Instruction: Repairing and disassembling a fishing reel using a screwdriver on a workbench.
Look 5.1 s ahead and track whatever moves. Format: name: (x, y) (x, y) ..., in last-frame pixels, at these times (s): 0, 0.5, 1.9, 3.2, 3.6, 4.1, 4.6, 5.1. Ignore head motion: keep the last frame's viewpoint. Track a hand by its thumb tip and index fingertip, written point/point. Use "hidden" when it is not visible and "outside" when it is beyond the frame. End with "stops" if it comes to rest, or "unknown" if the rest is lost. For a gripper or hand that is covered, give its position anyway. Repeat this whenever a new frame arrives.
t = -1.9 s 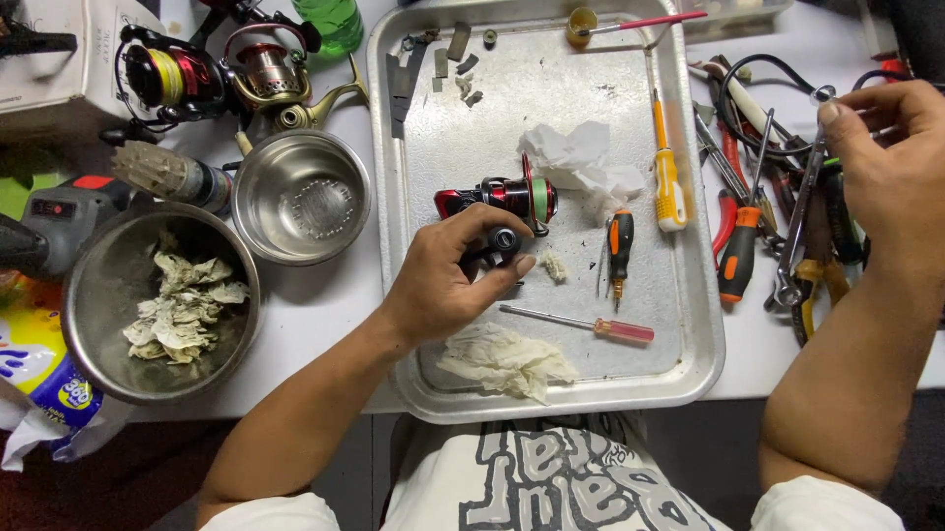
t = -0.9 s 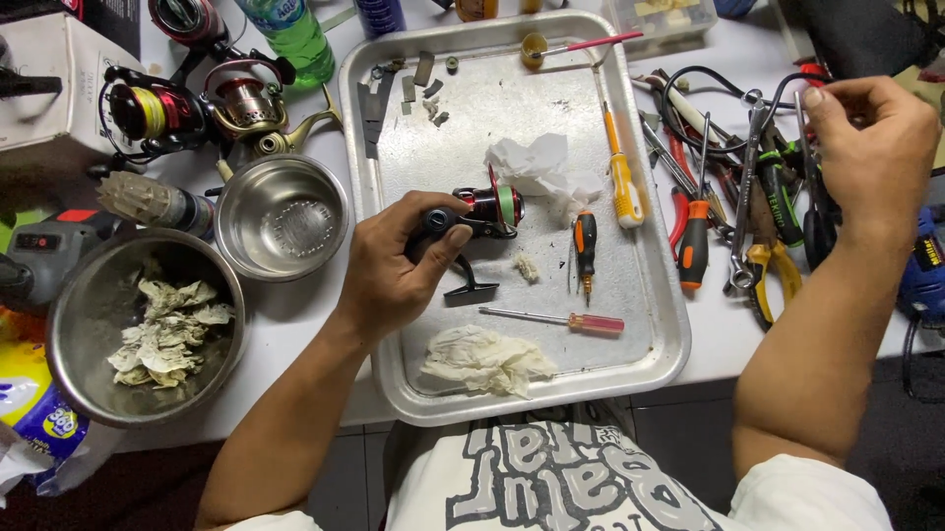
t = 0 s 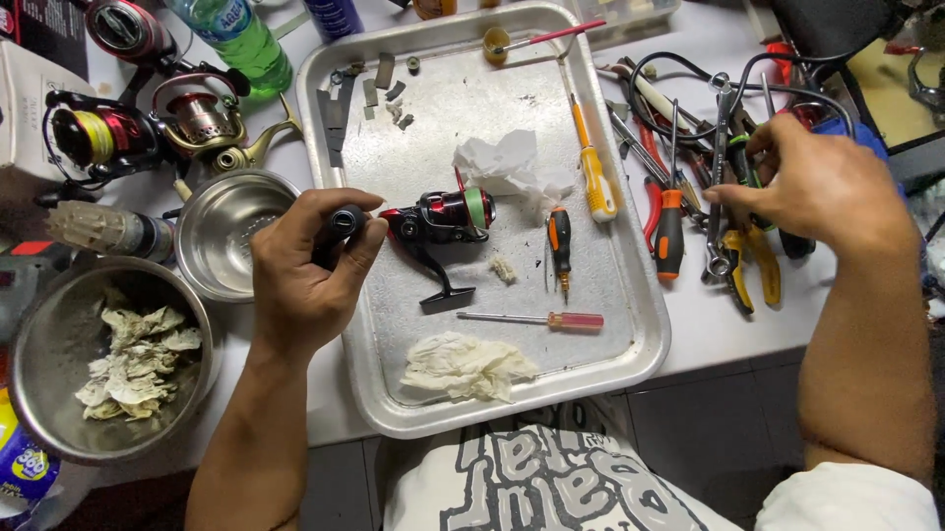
black reel handle with knob: (341, 226) (346, 222) (350, 219) (367, 221) (368, 222) (368, 219) (378, 222) (410, 228)
black-handled scissors: (790, 214) (790, 214) (790, 214) (790, 214) (790, 214) (786, 137) (764, 154) (754, 118)
green and black cutting pliers: (743, 155) (745, 148) (715, 92) (714, 114) stops
left hand: (383, 226)/(375, 210) (386, 222)/(379, 207) (390, 222)/(380, 208) (398, 221)/(396, 205) (405, 227)/(396, 211) (404, 223)/(395, 208) (411, 229)/(404, 210) (439, 237)/(431, 217)
right hand: (704, 197)/(763, 161) (724, 181)/(762, 146) (715, 104)/(729, 85) (650, 221)/(663, 190) (734, 176)/(787, 134) (858, 154)/(834, 121) (798, 183)/(829, 138) (780, 153)/(782, 145)

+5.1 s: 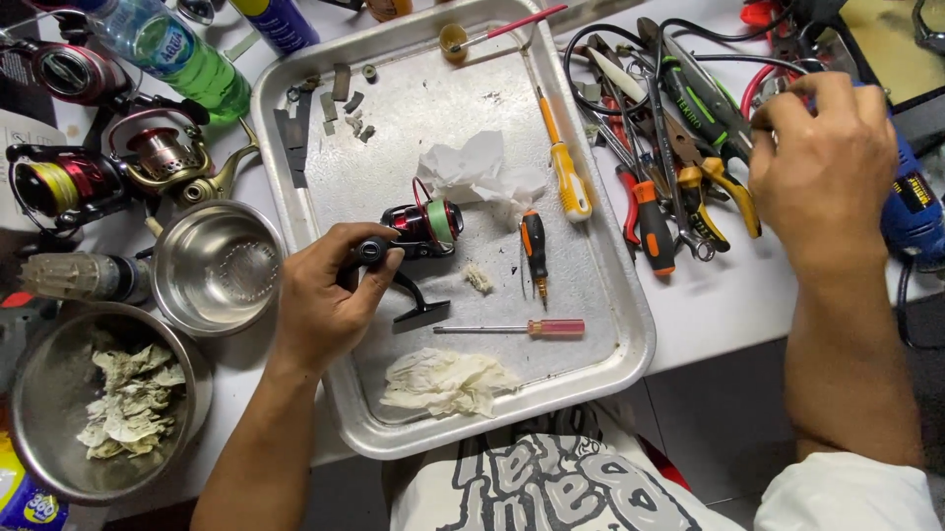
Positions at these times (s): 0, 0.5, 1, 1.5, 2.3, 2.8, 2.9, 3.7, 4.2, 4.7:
black reel handle with knob: (369, 252) (365, 253) (365, 252) (383, 275) (411, 285) (407, 283) (407, 283) (424, 281) (432, 284) (440, 290)
dark brown-handled screwdriver: hidden hidden hidden hidden hidden hidden hidden (535, 206) (510, 233) (523, 279)
yellow-handled pliers: (704, 176) (709, 173) (771, 152) (763, 125) (780, 166) stops
green and black cutting pliers: (690, 96) (690, 96) (690, 96) (690, 96) (723, 51) (701, 63) stops
left hand: (400, 259)/(392, 238) (396, 259)/(389, 239) (395, 256)/(388, 240) (414, 280)/(409, 256) (431, 292)/(442, 267) (427, 292)/(436, 264) (423, 291)/(436, 266) (442, 296)/(436, 254) (449, 296)/(441, 269) (459, 304)/(445, 272)
right hand: (767, 131)/(768, 122) (701, 190)/(731, 161) (764, 159)/(787, 133) (751, 133)/(795, 103) (774, 58)/(787, 31) (690, 117)/(719, 108) (685, 121)/(724, 101) (521, 221)/(528, 159) (491, 265)/(491, 207) (509, 303)/(496, 258)

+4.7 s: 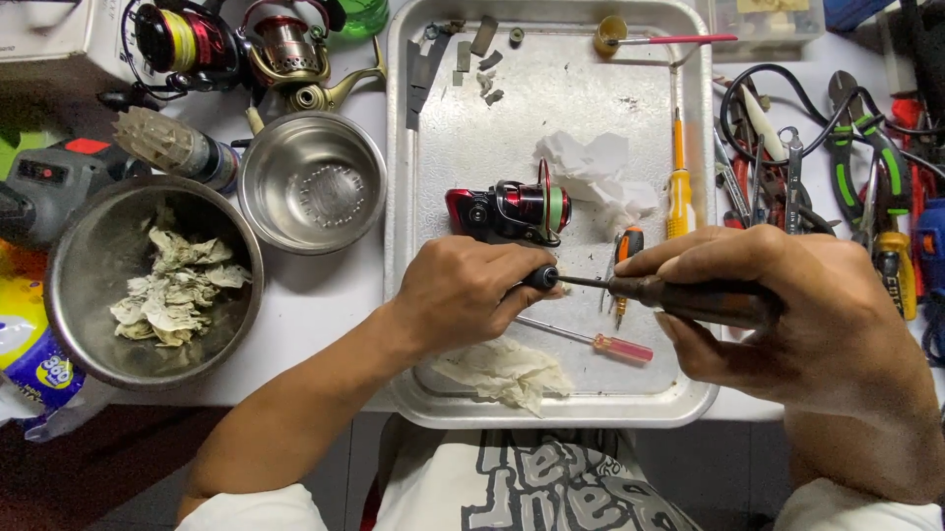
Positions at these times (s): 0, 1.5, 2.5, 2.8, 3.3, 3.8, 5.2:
black reel handle with knob: (542, 277) (544, 281) (544, 289) (549, 287) (547, 293) (552, 301) (530, 264)
dark brown-handled screwdriver: (687, 298) (689, 314) (675, 352) (682, 338) (677, 360) (794, 312) (682, 271)
left hand: (558, 297)/(550, 261) (561, 291)/(549, 268) (564, 302)/(549, 277) (566, 298)/(546, 275) (562, 302)/(552, 280) (573, 315)/(561, 285) (554, 284)/(553, 249)
right hand: (654, 316)/(670, 269) (649, 332)/(664, 291) (673, 379)/(661, 337) (652, 355)/(657, 310) (673, 384)/(661, 343) (768, 345)/(778, 281) (686, 292)/(674, 245)

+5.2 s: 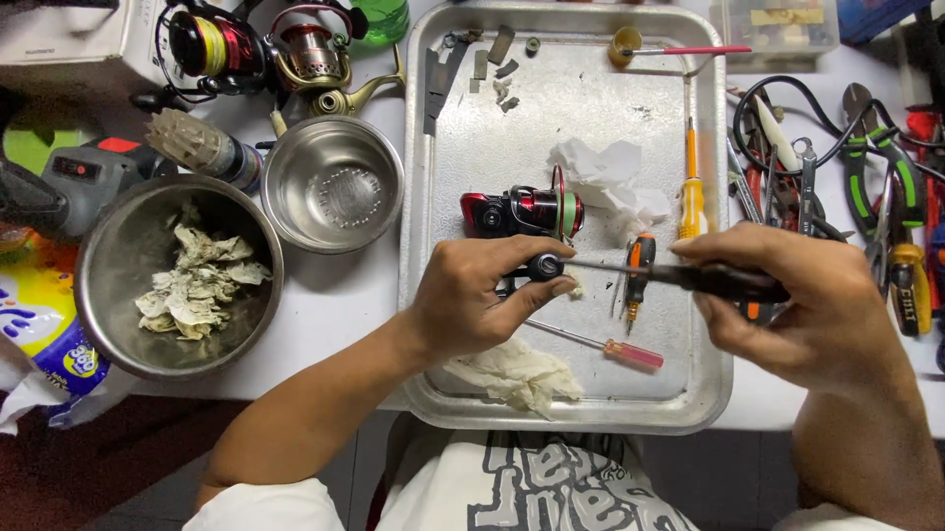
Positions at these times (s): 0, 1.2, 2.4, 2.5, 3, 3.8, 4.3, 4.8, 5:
black reel handle with knob: (543, 267) (564, 315) (569, 316) (568, 315) (554, 288) stops
dark brown-handled screwdriver: (694, 277) (696, 200) (696, 199) (698, 199) (665, 301) (643, 317) (644, 313) (644, 316) (641, 321)
left hand: (566, 287)/(566, 253) (579, 364)/(582, 313) (591, 345)/(589, 298) (588, 340)/(591, 296) (572, 297)/(582, 273) (577, 315)/(574, 275) (563, 308)/(556, 269) (552, 274)/(554, 260) (541, 250)/(544, 255)
right hand: (698, 298)/(686, 252) (679, 205)/(683, 185) (678, 205)/(684, 183) (679, 206)/(686, 182) (654, 324)/(629, 290) (644, 323)/(589, 292) (615, 339)/(589, 289) (629, 321)/(583, 288) (623, 327)/(577, 289)

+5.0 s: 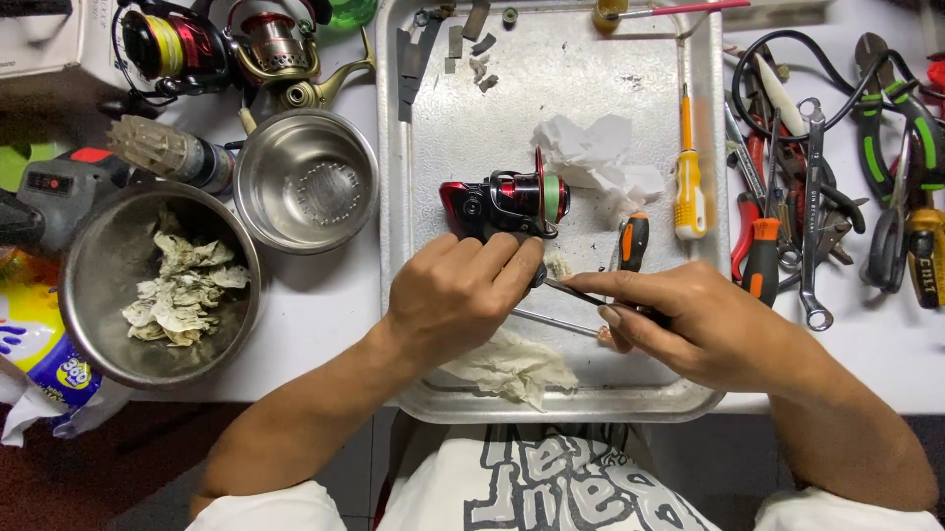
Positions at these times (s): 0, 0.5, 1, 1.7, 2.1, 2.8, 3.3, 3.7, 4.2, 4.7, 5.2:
black reel handle with knob: (536, 274) (536, 279) (545, 284) (544, 282) (547, 286) (552, 294) (551, 285) (551, 290) (551, 289) (547, 283) (542, 274)
dark brown-handled screwdriver: (632, 308) (617, 326) (614, 329) (608, 326) (612, 333) (613, 347) (619, 338) (614, 349) (611, 332) (605, 315) (643, 319)
left hand: (521, 240)/(526, 244) (525, 246)/(528, 244) (529, 256)/(523, 277) (523, 256)/(520, 277) (529, 264)/(526, 278) (541, 273)/(547, 274) (542, 261)/(546, 256) (534, 268)/(539, 265) (534, 270)/(540, 271) (537, 267)/(541, 259) (516, 255)/(546, 237)
right hand: (613, 316)/(564, 277) (597, 330)/(561, 284) (603, 336)/(561, 289) (598, 325)/(559, 290) (610, 339)/(563, 294) (625, 358)/(576, 293) (610, 343)/(572, 278) (612, 348)/(572, 292) (633, 346)/(574, 287) (625, 297)/(558, 273) (628, 335)/(597, 281)

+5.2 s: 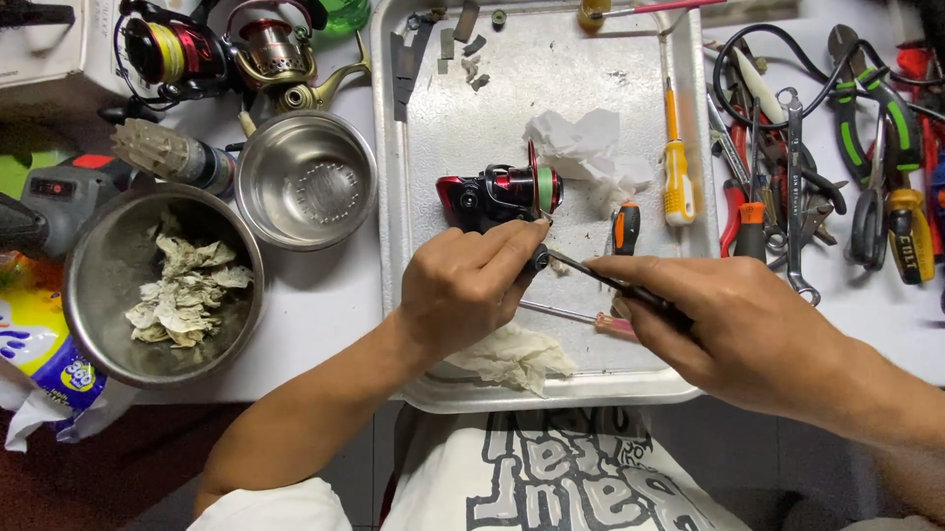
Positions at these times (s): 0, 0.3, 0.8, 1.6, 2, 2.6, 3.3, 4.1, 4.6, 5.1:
black reel handle with knob: (537, 258) (537, 258) (537, 265) (539, 256) (541, 255) (532, 279) (538, 281) stops
dark brown-handled screwdriver: (635, 292) (631, 305) (605, 306) (667, 198) (659, 179) (628, 196) stops
left hand: (511, 241)/(539, 222) (518, 237)/(532, 229) (516, 243)/(522, 243) (558, 269)/(551, 236) (557, 273)/(564, 238) (559, 304)/(539, 294) (556, 302)/(534, 303) (555, 301)/(541, 303) (552, 304)/(532, 308) (551, 301)/(538, 302)
right hand: (622, 313)/(590, 263) (610, 325)/(578, 272) (641, 327)/(578, 267) (662, 208)/(633, 170) (658, 183)/(668, 172) (550, 280)/(566, 261) (555, 285)/(550, 267) (558, 279)/(555, 276) (553, 296)/(563, 285) (557, 286)/(562, 277)

